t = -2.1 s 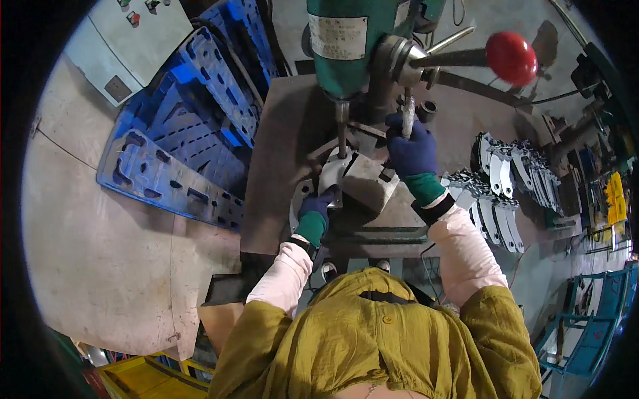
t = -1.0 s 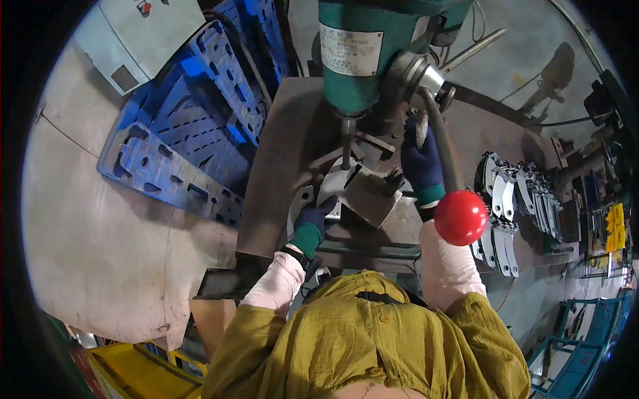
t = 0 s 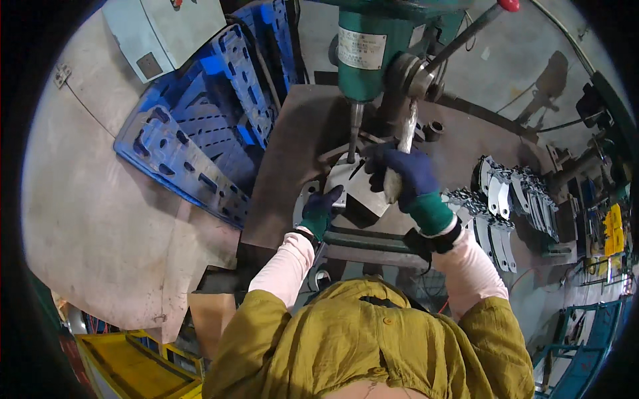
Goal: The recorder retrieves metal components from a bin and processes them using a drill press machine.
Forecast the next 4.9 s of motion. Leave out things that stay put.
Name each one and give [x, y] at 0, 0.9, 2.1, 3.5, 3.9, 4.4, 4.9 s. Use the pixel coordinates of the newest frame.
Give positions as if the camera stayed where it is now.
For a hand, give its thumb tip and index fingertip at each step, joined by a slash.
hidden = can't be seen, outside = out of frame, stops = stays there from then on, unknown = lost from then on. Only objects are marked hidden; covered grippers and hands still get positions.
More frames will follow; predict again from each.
curved metal plate: [340, 179] [296, 208] [307, 192] stops
curved metal plate: hidden hidden [451, 222] [339, 178] stops
left hand: [337, 186]/[334, 195] [290, 220]/[294, 228] [306, 219]/[304, 207] [337, 185]/[336, 191] [339, 182]/[337, 193] [332, 211]/[330, 197] [341, 189]/[334, 193]
right hand: [389, 151]/[374, 150] [455, 180]/[434, 184] [466, 225]/[468, 213] [440, 78]/[396, 75] [381, 161]/[376, 147] [398, 139]/[400, 130] [404, 132]/[409, 126]

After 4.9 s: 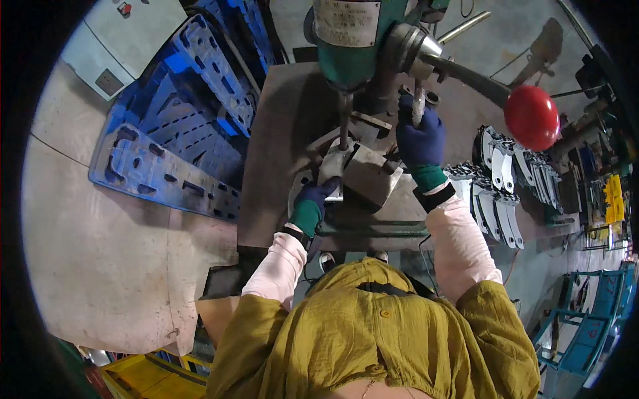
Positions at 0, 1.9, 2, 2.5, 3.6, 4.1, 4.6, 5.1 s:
three-spoke drill press feed handle: [423, 56] [426, 49] [411, 48] [411, 48] [411, 48] [411, 48] [419, 42] [422, 46]
curved metal plate: [333, 168] [324, 185] [290, 195] [296, 191] stops
curved metal plate: hidden hidden hidden hidden [462, 189] [362, 213] [331, 170] [333, 168]
left hand: [336, 178]/[329, 180] [303, 199]/[305, 196] [280, 212]/[279, 211] [294, 210]/[278, 206] [323, 212]/[311, 196] [355, 231]/[353, 223] [334, 178]/[334, 181] [337, 172]/[333, 176]
right hand: [402, 112]/[408, 105] [470, 74]/[418, 83] [459, 116]/[421, 124] [500, 182]/[486, 183] [475, 194]/[477, 185] [410, 182]/[396, 164] [493, 29]/[410, 21] [462, 49]/[394, 47]

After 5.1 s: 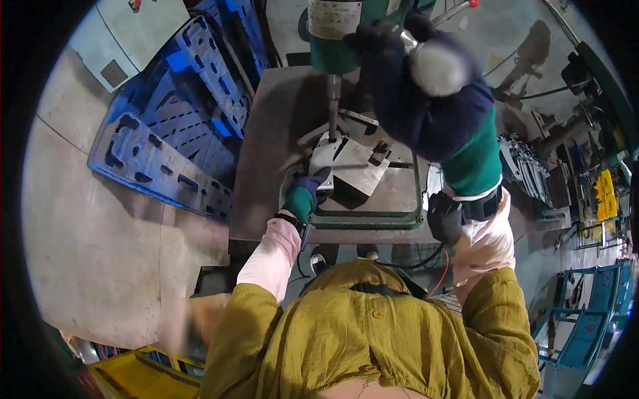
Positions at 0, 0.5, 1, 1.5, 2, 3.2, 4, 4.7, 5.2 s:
three-spoke drill press feed handle: [401, 42] [400, 52] [397, 49] [405, 53] [407, 57] [399, 46] stops
curved metal plate: [323, 163] [322, 162] [320, 164] [323, 164] [321, 164] [322, 160] [287, 195] [277, 195] [284, 186]
left hand: [326, 166]/[323, 170] [326, 170]/[320, 171] [324, 185]/[315, 180] [325, 170]/[324, 175] [324, 173]/[323, 173] [322, 167]/[319, 171] [281, 208]/[270, 211] [276, 206]/[255, 205] [291, 198]/[268, 191]
right hand: [429, 36]/[372, 37] [371, 133]/[358, 124] [377, 110]/[378, 102] [387, 100]/[392, 97] [389, 106]/[393, 95] [394, 89]/[366, 84] [466, 151]/[443, 153] [474, 224]/[480, 211] [484, 233]/[502, 213]

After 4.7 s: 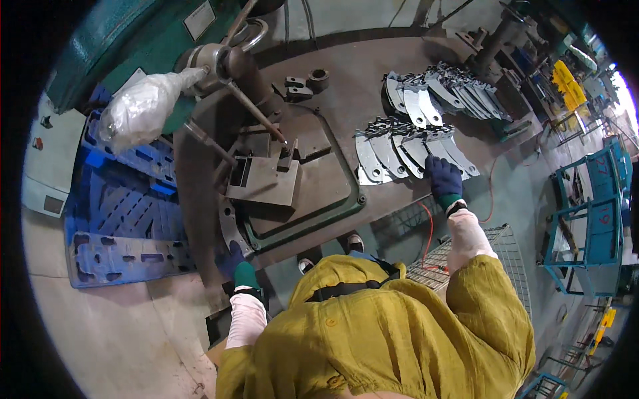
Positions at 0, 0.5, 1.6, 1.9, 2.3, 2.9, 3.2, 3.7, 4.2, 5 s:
three-spoke drill press feed handle: [210, 68] [210, 68] [210, 68] [210, 68] [190, 71] [226, 61] [246, 54] [256, 49] [257, 52] [267, 41]
curved metal plate: [457, 157] [451, 152] [304, 210] [250, 198] [245, 188] [241, 190] [243, 188] stops
left hand: [232, 241]/[216, 247] [236, 232]/[216, 234] [306, 238]/[300, 222] [258, 217]/[259, 215] [263, 210]/[252, 194] [246, 199]/[253, 201] [248, 197]/[254, 205] [250, 196]/[254, 206] [251, 201]/[251, 201] [248, 193]/[255, 203]
right hand: [430, 175]/[431, 159] [445, 180]/[457, 151] [323, 177]/[313, 168] [231, 70]/[188, 108] [162, 36]/[119, 96] [226, 171]/[215, 167] [255, 144]/[248, 135] [259, 116]/[262, 108] [260, 116]/[260, 106] [272, 94]/[275, 82]

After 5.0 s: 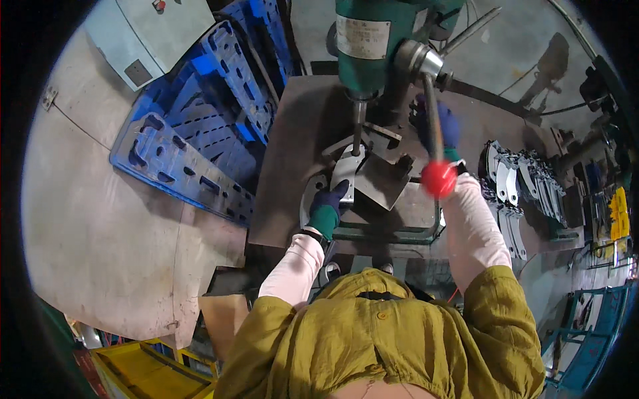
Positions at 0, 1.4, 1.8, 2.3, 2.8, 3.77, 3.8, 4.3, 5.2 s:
three-spoke drill press feed handle: [426, 64] [411, 64] [411, 64] [411, 64] [411, 64] [423, 60] [429, 63] [423, 67] [416, 65]
curved metal plate: [345, 174] [285, 200] [287, 197] [285, 205] stops
curved metal plate: hidden [513, 235] [513, 235] [511, 235] [426, 228] [339, 172] [344, 173] [343, 173] [338, 174]
left hand: [345, 179]/[342, 191] [279, 220]/[276, 209] [271, 212]/[265, 212] [268, 204]/[258, 196] [396, 242]/[399, 222] [341, 201]/[340, 182] [343, 200]/[341, 183] [345, 179]/[344, 188] [334, 182]/[328, 184]
right hand: [417, 110]/[424, 102] [521, 235]/[530, 234] [509, 263]/[526, 248] [521, 248]/[524, 239] [463, 216]/[454, 214] [455, 36]/[399, 42] [456, 37]/[402, 42] [395, 161]/[376, 141] [400, 121]/[408, 121]

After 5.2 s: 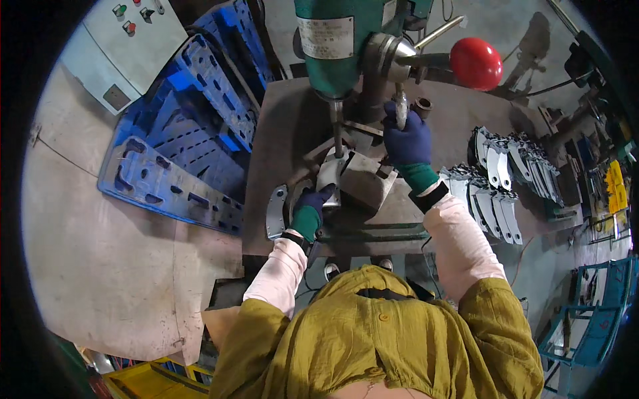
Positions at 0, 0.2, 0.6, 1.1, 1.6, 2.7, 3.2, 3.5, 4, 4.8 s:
three-spoke drill press feed handle: [399, 60] [410, 63] [412, 66] [410, 64] [404, 59] [412, 63] stops
curved metal plate: [329, 176] [336, 174] [336, 174] [335, 176] [335, 173] [278, 203] [265, 200] [275, 200] [279, 207] [279, 207]
curved metal plate: hidden hidden hidden hidden hidden hidden [510, 219] [513, 223] [503, 213] [396, 214]
left hand: [326, 184]/[321, 186] [335, 181]/[329, 183] [335, 186]/[332, 185] [335, 184]/[326, 189] [335, 181]/[330, 185] [273, 217]/[267, 222] [265, 217]/[253, 210] [269, 210]/[254, 203] [317, 207]/[305, 191] [376, 241]/[380, 224]
right hand: [387, 118]/[395, 117] [393, 121]/[402, 113] [399, 117]/[404, 109] [413, 85]/[419, 80] [392, 117]/[366, 111] [516, 220]/[510, 217] [507, 240]/[510, 228] [506, 238]/[510, 226] [497, 230]/[506, 217] [431, 196]/[420, 191]

